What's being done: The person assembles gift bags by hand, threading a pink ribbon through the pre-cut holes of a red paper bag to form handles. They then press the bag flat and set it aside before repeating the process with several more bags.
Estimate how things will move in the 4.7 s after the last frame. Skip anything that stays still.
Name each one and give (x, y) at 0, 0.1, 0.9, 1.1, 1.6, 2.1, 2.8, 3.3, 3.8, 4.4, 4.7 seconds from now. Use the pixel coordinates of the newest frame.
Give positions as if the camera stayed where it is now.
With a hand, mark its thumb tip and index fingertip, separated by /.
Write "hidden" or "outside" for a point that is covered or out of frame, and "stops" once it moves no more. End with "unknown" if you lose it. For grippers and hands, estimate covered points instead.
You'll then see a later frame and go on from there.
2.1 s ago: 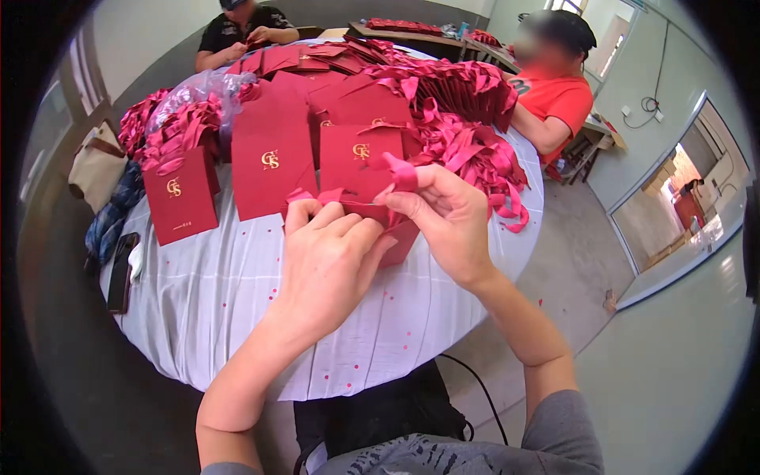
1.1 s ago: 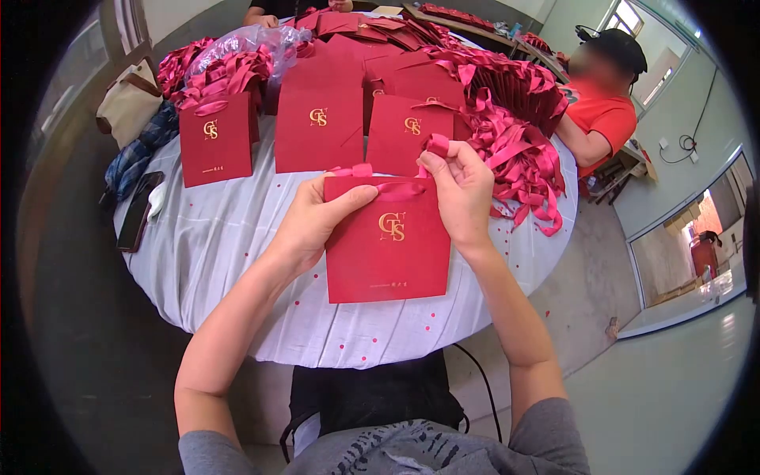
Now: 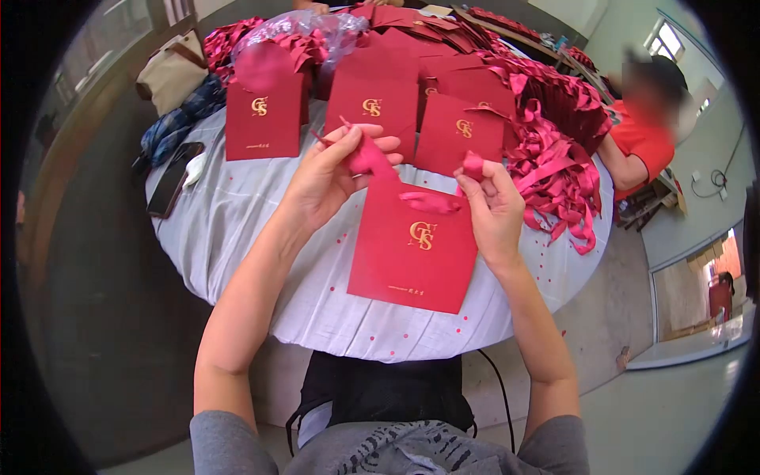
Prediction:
red paper gift bag: (414, 247) (415, 247) (419, 261) (420, 262) (420, 271) (414, 274) (412, 275) (427, 263) (431, 262) (429, 260) (419, 235)
pink ribbon: (427, 202) (428, 202) (436, 215) (431, 216) (423, 218) (413, 210) (407, 209) (422, 217) (422, 216) (431, 214) (418, 188)
left hand: (357, 125)/(380, 128) (358, 128)/(383, 137) (412, 202)/(407, 178) (409, 207)/(409, 184) (407, 218)/(407, 192) (408, 219)/(406, 187) (398, 219)/(402, 186) (411, 215)/(408, 191) (415, 221)/(417, 197) (414, 208)/(416, 185) (342, 124)/(374, 134)
right hand: (460, 177)/(467, 169) (462, 175)/(468, 166) (497, 159)/(496, 146) (497, 164)/(520, 151) (440, 230)/(451, 214) (437, 223)/(449, 220) (432, 224)/(445, 217) (410, 193)/(418, 192) (397, 187)/(402, 183) (432, 183)/(430, 187) (430, 193)/(438, 187)

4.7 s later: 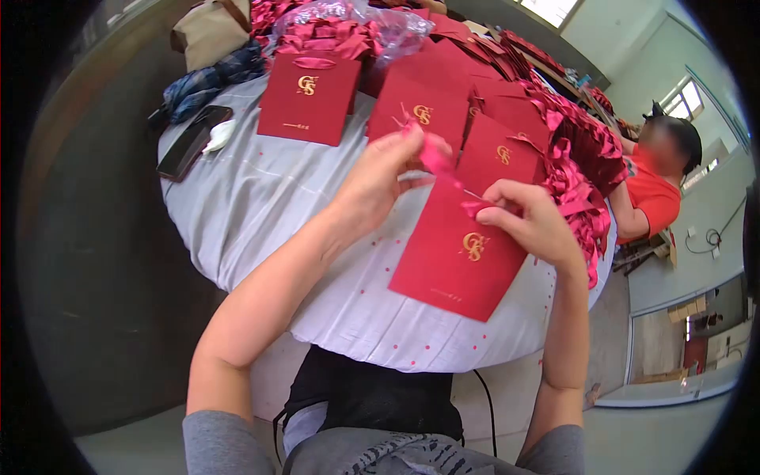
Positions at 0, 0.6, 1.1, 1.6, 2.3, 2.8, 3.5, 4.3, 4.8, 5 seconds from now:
red paper gift bag: (461, 252) (302, 90) (305, 111) stops
pink ribbon: (470, 207) (310, 33) (309, 72) stops
red paper gift bag: (500, 158) (500, 158) (500, 158) (494, 167) (502, 238) (496, 245) (493, 215) (477, 195) (459, 183) (468, 190)
pink ribbon: hidden hidden hidden hidden hidden hidden hidden (557, 235) (554, 222) (556, 199)
left hand: (413, 127)/(439, 145) (412, 167)/(417, 163) (415, 173)/(414, 164) (429, 179)/(429, 170) (495, 207)/(531, 190) (500, 228)/(523, 217) (491, 213)/(505, 203) (453, 166)/(454, 158) (431, 153)/(432, 144) (441, 155)/(448, 137)
right hand: (482, 214)/(488, 210) (319, 49)/(327, 27) (465, 105)/(466, 95) (519, 168)/(529, 169) (535, 241)/(573, 197) (528, 252)/(556, 238) (526, 239)/(545, 236) (568, 231)/(569, 223) (543, 209)/(543, 207) (559, 182)/(552, 182)

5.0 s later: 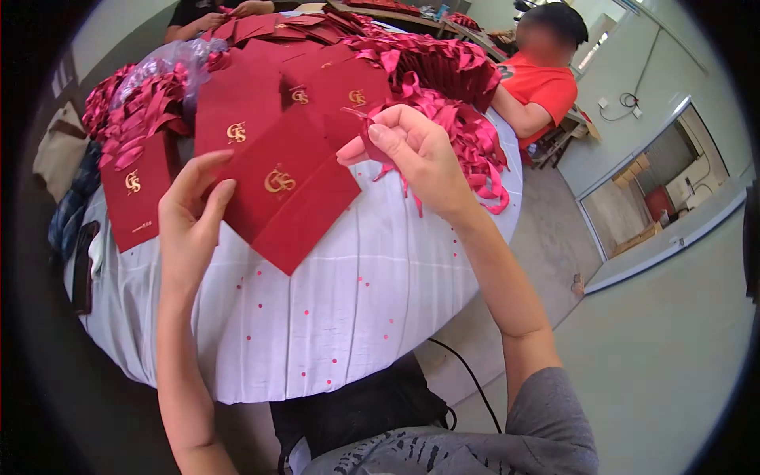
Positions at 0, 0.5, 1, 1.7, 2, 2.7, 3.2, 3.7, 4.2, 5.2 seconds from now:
red paper gift bag: (289, 190) (287, 230) (289, 229) (299, 213) (302, 211) (309, 209) (306, 212) (307, 210) (303, 210) (301, 246)
pink ribbon: (380, 148) (373, 220) (385, 221) (330, 223) (296, 211) (286, 223) (285, 218) (284, 216) (286, 216) (400, 283)
left hand: (229, 180)/(230, 157) (241, 182)/(244, 184) (250, 190)/(253, 192) (244, 194)/(255, 180) (242, 198)/(258, 183) (249, 206)/(263, 189) (263, 219)/(263, 191) (259, 220)/(259, 194) (257, 225)/(259, 196) (277, 232)/(278, 195)
right hand: (371, 129)/(367, 133) (269, 197)/(267, 188) (267, 210)/(271, 201) (293, 172)/(278, 186) (290, 201)/(295, 226) (281, 214)/(298, 235) (281, 213)/(302, 236) (284, 212)/(305, 239) (281, 212)/(303, 230) (311, 222)/(323, 213)

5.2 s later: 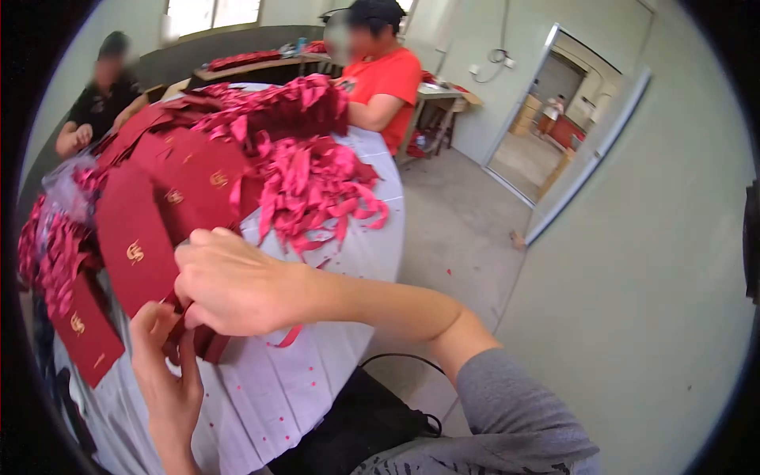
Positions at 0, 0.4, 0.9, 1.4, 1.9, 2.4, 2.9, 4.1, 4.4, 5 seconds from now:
red paper gift bag: (204, 336) (231, 317) (233, 314) (212, 300) (209, 301) (197, 304) (202, 295) (222, 285) (221, 295) (221, 309)
pink ribbon: (289, 336) (279, 346) (273, 343) (219, 323) (213, 309) (194, 306) (200, 299) (252, 271) (251, 314) (263, 304)
left hand: (180, 333)/(165, 306) (191, 324)/(183, 311) (191, 320)/(181, 313) (201, 320)/(192, 303) (201, 318)/(195, 303) (184, 318)/(154, 275) (184, 316)/(158, 271) (188, 278)/(201, 245) (200, 264)/(197, 247) (198, 275)/(199, 262)
right hand: (198, 316)/(205, 304) (201, 298)/(199, 301) (189, 302)/(193, 299) (144, 245)/(151, 256) (110, 218)/(112, 231) (168, 247)/(174, 223) (219, 300)/(217, 291) (355, 233)/(351, 224) (284, 243)/(271, 247) (238, 274)/(243, 276)

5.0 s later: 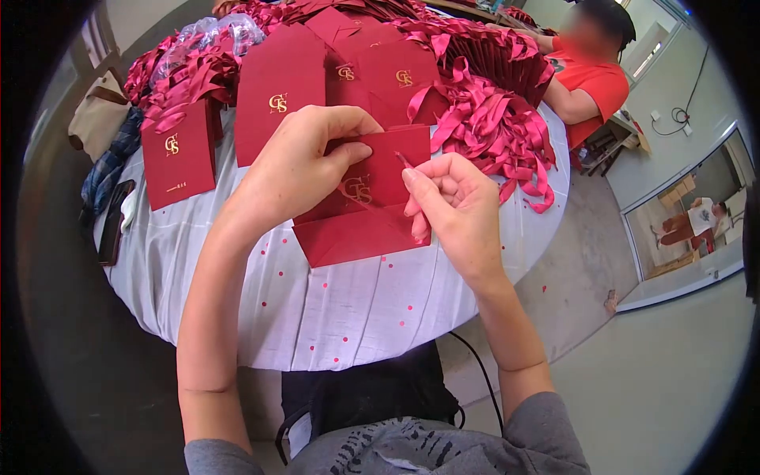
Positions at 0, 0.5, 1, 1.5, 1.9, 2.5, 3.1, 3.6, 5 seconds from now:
red paper gift bag: (362, 199) (385, 199) (408, 188) (404, 182) (411, 177) (413, 180) (414, 178) (399, 190) (410, 185)
pink ribbon: (416, 220) (427, 191) (449, 206) (443, 190) (436, 196) (433, 197) (437, 179) (419, 198) (414, 112)
left hand: (357, 151)/(366, 139) (383, 168)/(387, 149) (397, 178)/(408, 157) (393, 175)/(408, 153) (398, 164)/(413, 146) (401, 169)/(415, 153) (393, 173)/(417, 146) (381, 171)/(402, 122) (386, 171)/(396, 157)
right hand: (408, 174)/(409, 179) (407, 178)/(421, 189) (427, 186)/(446, 192) (424, 175)/(441, 179) (419, 181)/(433, 178) (415, 184)/(424, 183) (420, 173)/(426, 165) (433, 157)/(432, 140) (441, 27)/(428, 42)

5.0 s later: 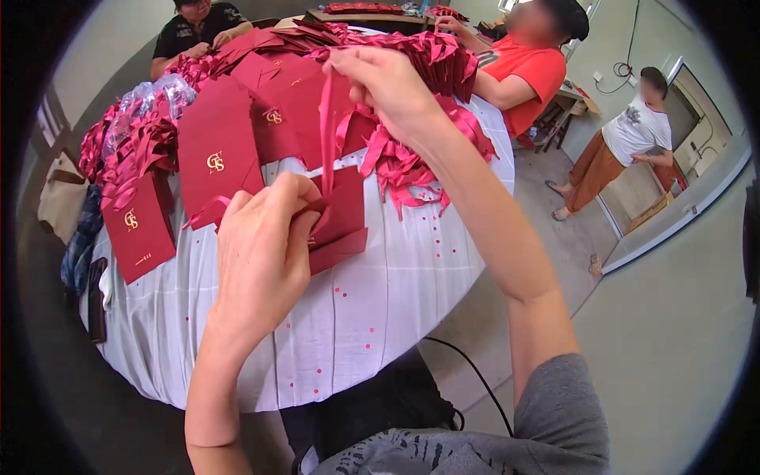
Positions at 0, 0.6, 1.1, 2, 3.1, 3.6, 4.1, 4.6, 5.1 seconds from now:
red paper gift bag: (325, 223) (329, 225) (302, 231) (316, 256) (307, 279) (310, 275) (308, 284) (309, 284) (315, 268)
pink ribbon: (327, 148) (318, 154) (294, 208) (278, 229) (283, 234) (290, 228) (286, 238) (286, 237) (300, 223)
left hand: (303, 215)/(306, 202) (317, 216)/(309, 207) (206, 181)/(210, 171) (237, 213)/(252, 198) (238, 205)/(239, 223) (254, 211)/(266, 214) (253, 215)/(258, 226) (248, 214)/(256, 226) (271, 228)/(274, 210)
right hand: (334, 58)/(325, 76) (322, 171)/(314, 166) (324, 154)/(318, 151) (312, 175)/(319, 185) (312, 193)/(319, 197) (306, 190)/(309, 206) (303, 203)/(314, 216) (305, 199)/(321, 215) (314, 188)/(329, 206)

